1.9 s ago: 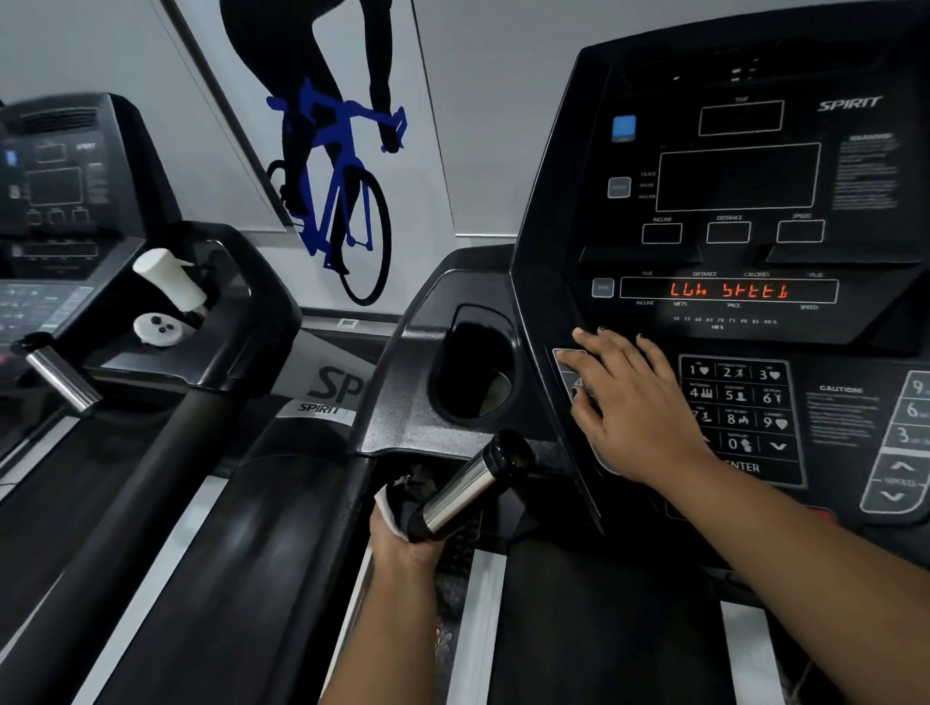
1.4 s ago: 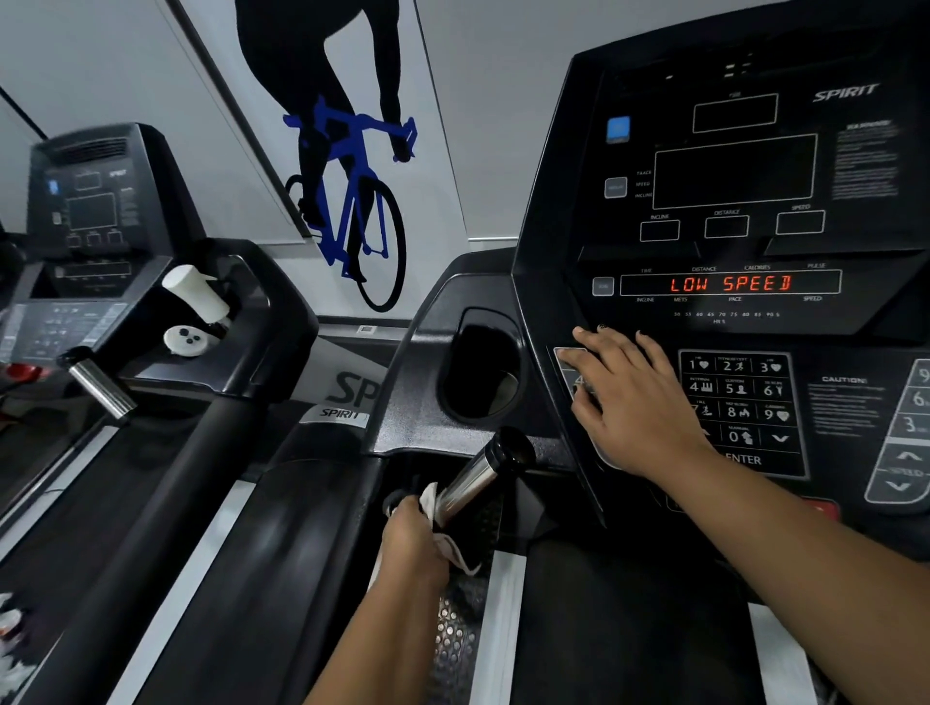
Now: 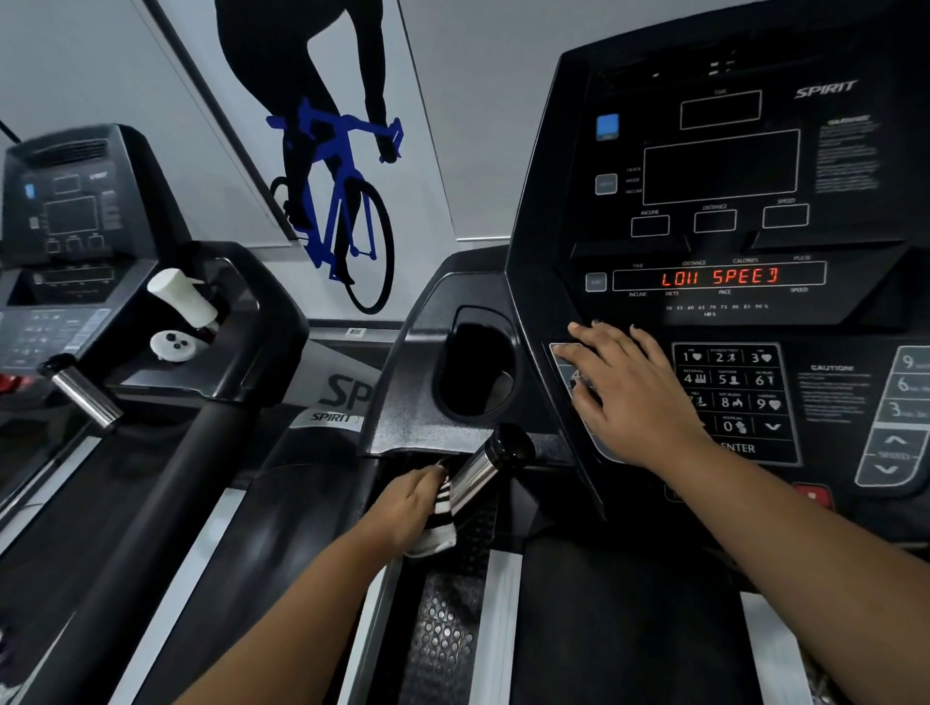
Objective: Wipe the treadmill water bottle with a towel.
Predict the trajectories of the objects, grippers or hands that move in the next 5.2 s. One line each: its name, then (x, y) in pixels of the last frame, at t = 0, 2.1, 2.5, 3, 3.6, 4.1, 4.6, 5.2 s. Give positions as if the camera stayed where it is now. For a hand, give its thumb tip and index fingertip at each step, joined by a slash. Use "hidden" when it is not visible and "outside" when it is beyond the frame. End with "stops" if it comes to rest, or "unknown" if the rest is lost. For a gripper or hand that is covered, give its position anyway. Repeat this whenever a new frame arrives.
black-and-white striped towel: (434, 523) (424, 530) (450, 526) (438, 525) (486, 517) (454, 503) (465, 461) (521, 420)
left hand: (444, 468)/(456, 482) (407, 484)/(439, 472) (427, 491)/(456, 486) (446, 485)/(453, 497) (432, 499)/(460, 489) (467, 488)/(449, 453) (460, 452)/(484, 469) (518, 417)/(540, 415)

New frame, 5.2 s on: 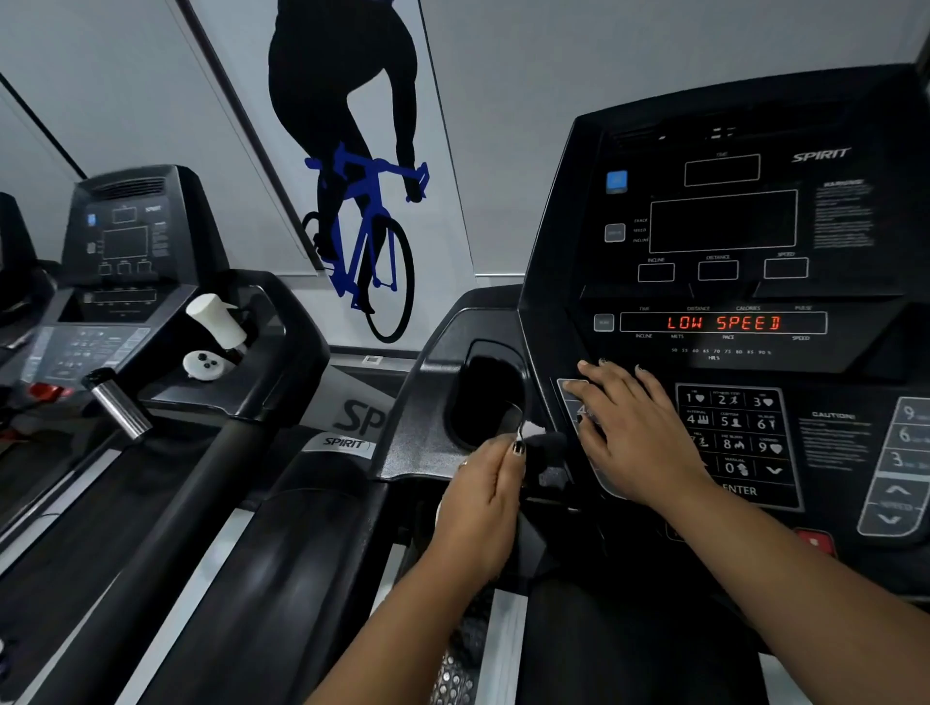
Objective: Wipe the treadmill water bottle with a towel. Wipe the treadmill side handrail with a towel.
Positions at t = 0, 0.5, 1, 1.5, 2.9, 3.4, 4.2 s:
black-and-white striped towel: (526, 451) (501, 484) (526, 481) (520, 507) (379, 506) (381, 512) (371, 528)
left hand: (523, 447)/(544, 447) (518, 529)/(509, 447) (552, 482)/(531, 464) (505, 506)/(527, 485) (401, 516)/(365, 486) (364, 467)/(384, 499) (390, 553)/(361, 521)
right hand: (589, 416)/(571, 387) (587, 416)/(571, 386) (587, 417)/(572, 385) (586, 419)/(572, 384) (556, 413)/(554, 375) stops

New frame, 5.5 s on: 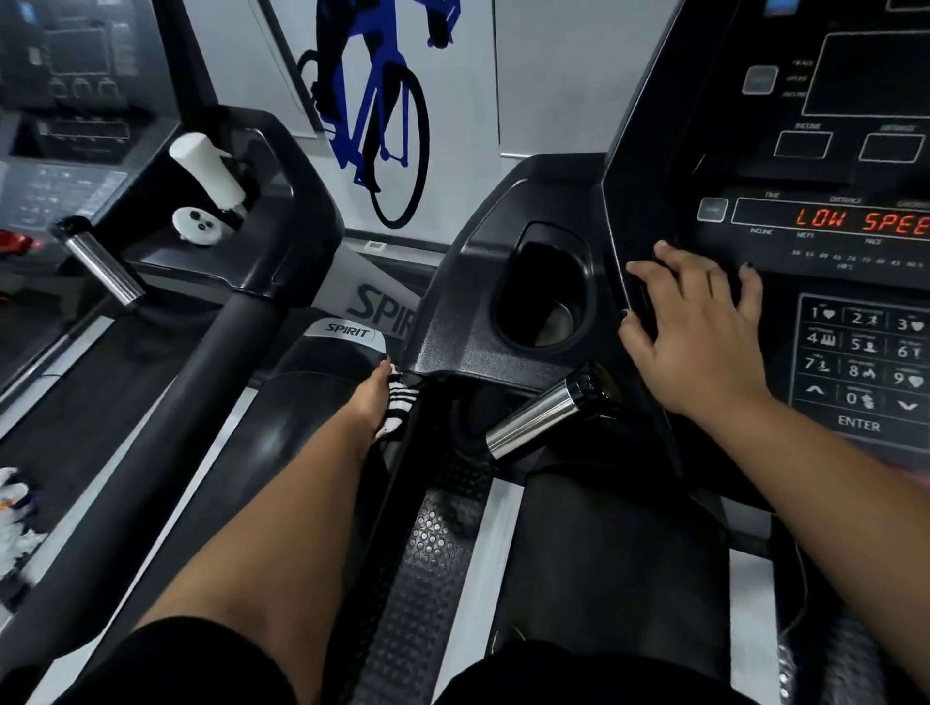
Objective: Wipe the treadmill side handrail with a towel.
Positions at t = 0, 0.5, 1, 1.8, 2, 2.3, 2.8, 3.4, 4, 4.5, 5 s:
black-and-white striped towel: (395, 406) (388, 480) (402, 424) (383, 477) (370, 505) (365, 518) (401, 435) (393, 448) (413, 421) (413, 474) (407, 475)
left hand: (388, 358)/(418, 384) (377, 430)/(383, 456) (428, 434)/(390, 402) (404, 480)/(370, 463) (394, 512)/(361, 496) (397, 567)/(356, 508) (420, 444)/(384, 407) (360, 424)/(386, 439) (290, 498)/(304, 485) (227, 446)/(240, 435) (145, 413)/(129, 416)
right hand: (631, 314)/(642, 266) (632, 317)/(642, 268) (632, 316)/(643, 268) (633, 320)/(644, 269) (633, 321)/(644, 270) (633, 325)/(641, 274) (718, 287)/(704, 254) (374, 462)/(410, 439) (409, 405)/(441, 397) (411, 460)/(420, 442) (414, 450)/(431, 416)

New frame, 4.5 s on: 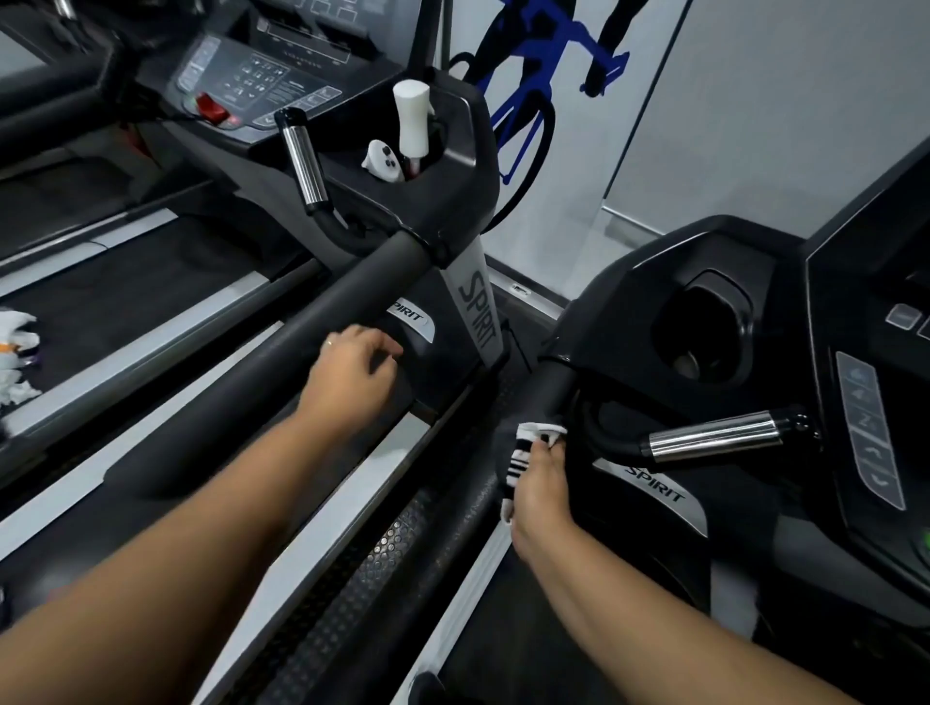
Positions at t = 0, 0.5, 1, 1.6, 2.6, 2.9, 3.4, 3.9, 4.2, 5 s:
black-and-white striped towel: (526, 454) (527, 452) (545, 415) (539, 405) (532, 420) (528, 465) (491, 423) (494, 444) (520, 447) (488, 494)
left hand: (387, 362)/(400, 356) (308, 304)/(284, 302) (338, 317)/(298, 302) (344, 322)/(306, 313) (350, 325)/(309, 315) (350, 326)/(310, 315) (430, 395)/(435, 383) (421, 426)/(433, 420) (432, 445)/(444, 437) (433, 459)/(443, 452)
right hand: (535, 439)/(537, 427) (546, 431)/(566, 406) (557, 406)/(583, 394) (564, 379)/(522, 389) (562, 409)/(525, 410) (530, 453)/(535, 459) (478, 451)/(474, 427) (474, 489)/(465, 443) (504, 462)/(546, 436) (509, 448)/(460, 469)

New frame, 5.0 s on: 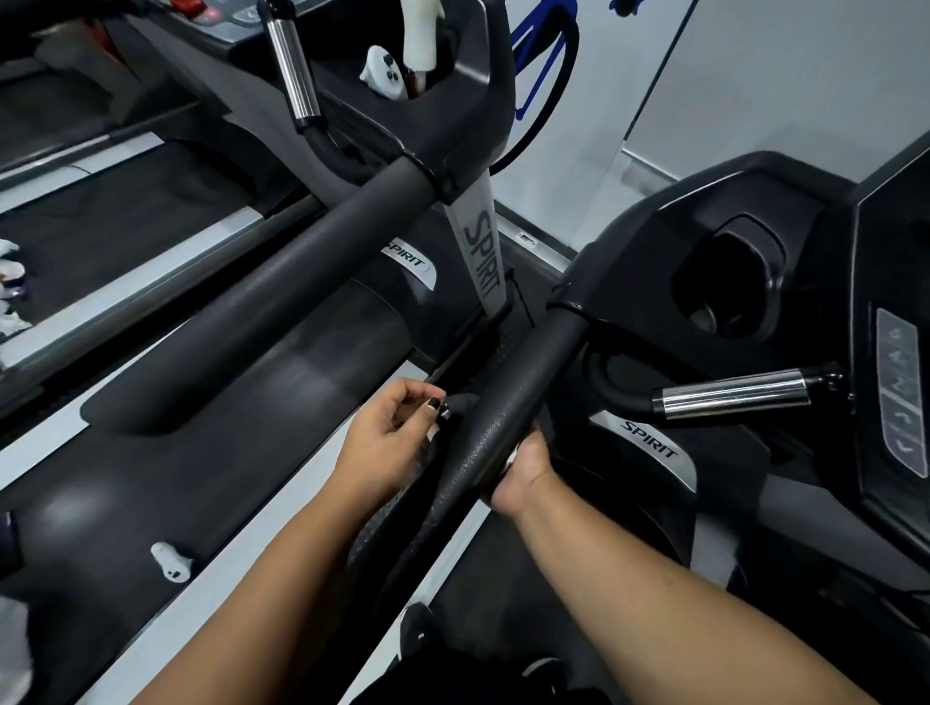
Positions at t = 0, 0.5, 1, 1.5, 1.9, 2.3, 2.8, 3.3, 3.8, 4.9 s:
black-and-white striped towel: (487, 443) (520, 423) (471, 444) (504, 458) (517, 366) (469, 463) (517, 405) (416, 525) (464, 460) (408, 544)
left hand: (431, 406)/(442, 399) (416, 393)/(430, 382) (406, 399)/(419, 387) (391, 404)/(405, 395) (401, 397)/(416, 387) (441, 425)/(461, 409) (540, 404)/(492, 365) (441, 543)/(386, 520) (484, 494)/(438, 443) (430, 571)/(390, 499)
right hand: (511, 398)/(458, 417) (528, 390)/(512, 394) (499, 419)/(458, 432) (511, 443)/(495, 420) (475, 393)/(479, 379) (499, 456)/(484, 431) (607, 514)/(588, 507) (611, 542)/(597, 540) (628, 551)/(619, 555) (620, 570)/(605, 566)

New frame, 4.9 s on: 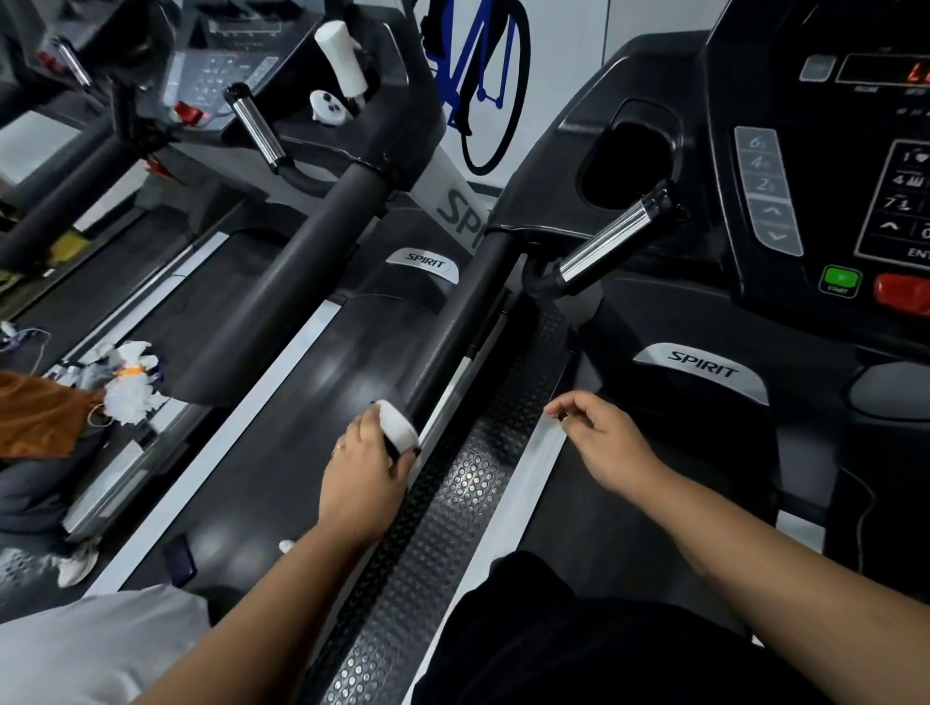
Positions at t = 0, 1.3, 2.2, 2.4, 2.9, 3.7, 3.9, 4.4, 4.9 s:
black-and-white striped towel: (392, 433) (324, 540) (341, 527) (356, 497) (431, 368) (404, 418) (437, 363) (454, 332) (451, 355)
left hand: (412, 449)/(374, 404) (302, 516)/(302, 545) (325, 519)/(319, 514) (380, 492)/(349, 454) (449, 360)/(412, 356) (425, 418)/(387, 379) (456, 366)/(418, 332) (439, 295)/(454, 308) (342, 339)/(348, 331)
right hand: (563, 418)/(544, 414) (544, 435)/(524, 435) (551, 435)/(532, 433) (553, 435)/(534, 433) (559, 435)/(539, 435) (574, 418)/(556, 414) (562, 415)/(544, 411) (454, 342)/(456, 335) (450, 330)/(461, 344)

